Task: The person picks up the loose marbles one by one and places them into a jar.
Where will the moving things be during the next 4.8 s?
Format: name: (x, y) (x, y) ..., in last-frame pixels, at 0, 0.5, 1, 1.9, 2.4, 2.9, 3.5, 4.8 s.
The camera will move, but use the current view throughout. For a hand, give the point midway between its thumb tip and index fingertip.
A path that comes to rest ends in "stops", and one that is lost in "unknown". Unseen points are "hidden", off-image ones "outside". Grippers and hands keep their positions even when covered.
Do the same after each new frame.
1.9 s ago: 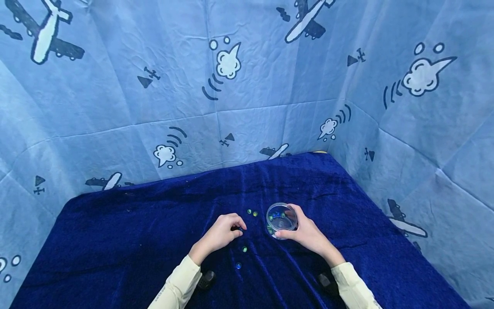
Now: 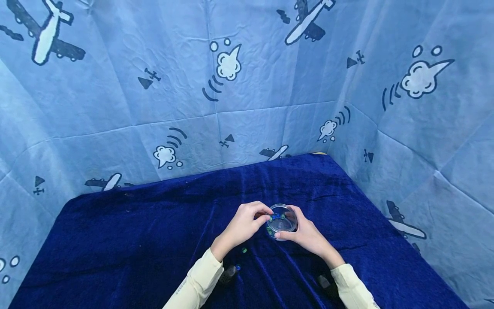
dark blue glass marble: (271, 216) (277, 216) (282, 218) (285, 219) (287, 220) (287, 224) hidden hidden
left hand: (280, 215) (286, 215) (291, 217) (295, 218) (296, 219) (295, 216) (290, 214) (266, 233)

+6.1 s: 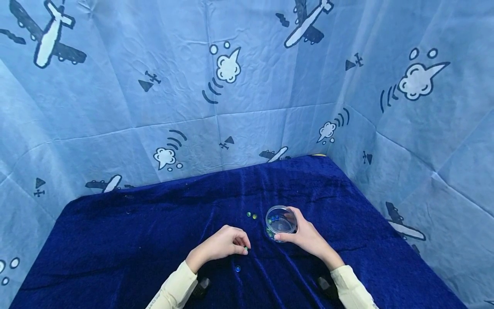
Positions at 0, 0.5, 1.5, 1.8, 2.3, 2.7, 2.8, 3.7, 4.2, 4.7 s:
green and white glass marble: (246, 249) (249, 234) (274, 215) (276, 215) (280, 217) (283, 217) (284, 217) (285, 221) stops
left hand: (258, 251) (260, 234) (284, 214) (287, 215) (291, 215) (293, 216) stops

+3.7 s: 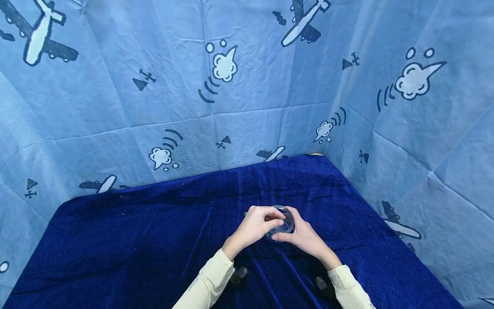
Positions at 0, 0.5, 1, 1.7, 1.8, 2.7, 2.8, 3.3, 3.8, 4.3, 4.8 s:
blue glass marble: (235, 270) (235, 270) (235, 270) (235, 270) (235, 270) (235, 270) (235, 270) (235, 270) (236, 271) (243, 250) (259, 233)
left hand: (293, 220) (294, 219) (294, 217) (288, 212) (285, 212) (262, 254) (260, 256) (250, 273) (248, 273) (254, 251) (270, 232)

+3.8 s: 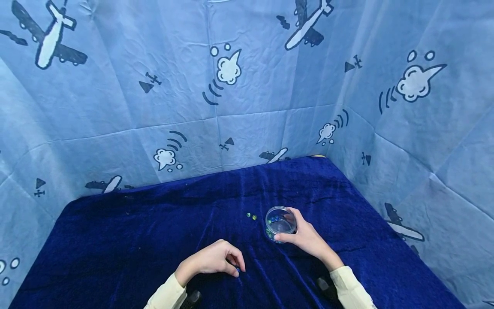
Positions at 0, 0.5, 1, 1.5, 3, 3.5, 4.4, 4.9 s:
blue glass marble: (239, 271) (246, 250) (262, 233) (273, 222) (283, 220) (287, 221) stops
left hand: (251, 273) (257, 251) (272, 233) (283, 221) (293, 219) (296, 220) stops

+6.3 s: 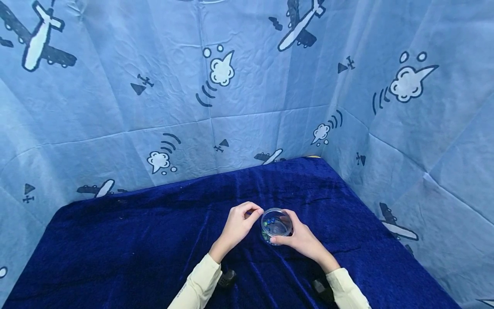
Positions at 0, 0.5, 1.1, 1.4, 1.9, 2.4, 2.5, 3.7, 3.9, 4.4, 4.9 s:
green and white glass marble: (244, 217) (244, 217) (244, 217) (244, 217) (244, 217) (244, 218) (244, 218) (245, 217) (246, 214) (251, 212) (257, 211)
left hand: (273, 211) (260, 212) (254, 215) (254, 216) (254, 217) (256, 219) (256, 219) (255, 217) (256, 214) (262, 212) (268, 210)

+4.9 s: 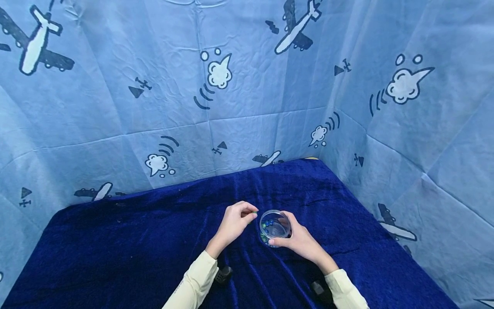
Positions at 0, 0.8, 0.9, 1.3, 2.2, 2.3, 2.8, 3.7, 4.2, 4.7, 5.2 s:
green and white glass marble: (255, 213) (262, 214) (262, 214) (265, 215) (271, 219) (271, 219) (272, 219) (274, 220) hidden hidden hidden
left hand: (266, 212) (272, 213) (273, 213) (276, 214) (282, 217) (282, 217) (282, 218) (284, 220) (285, 217) (265, 205) (260, 219)

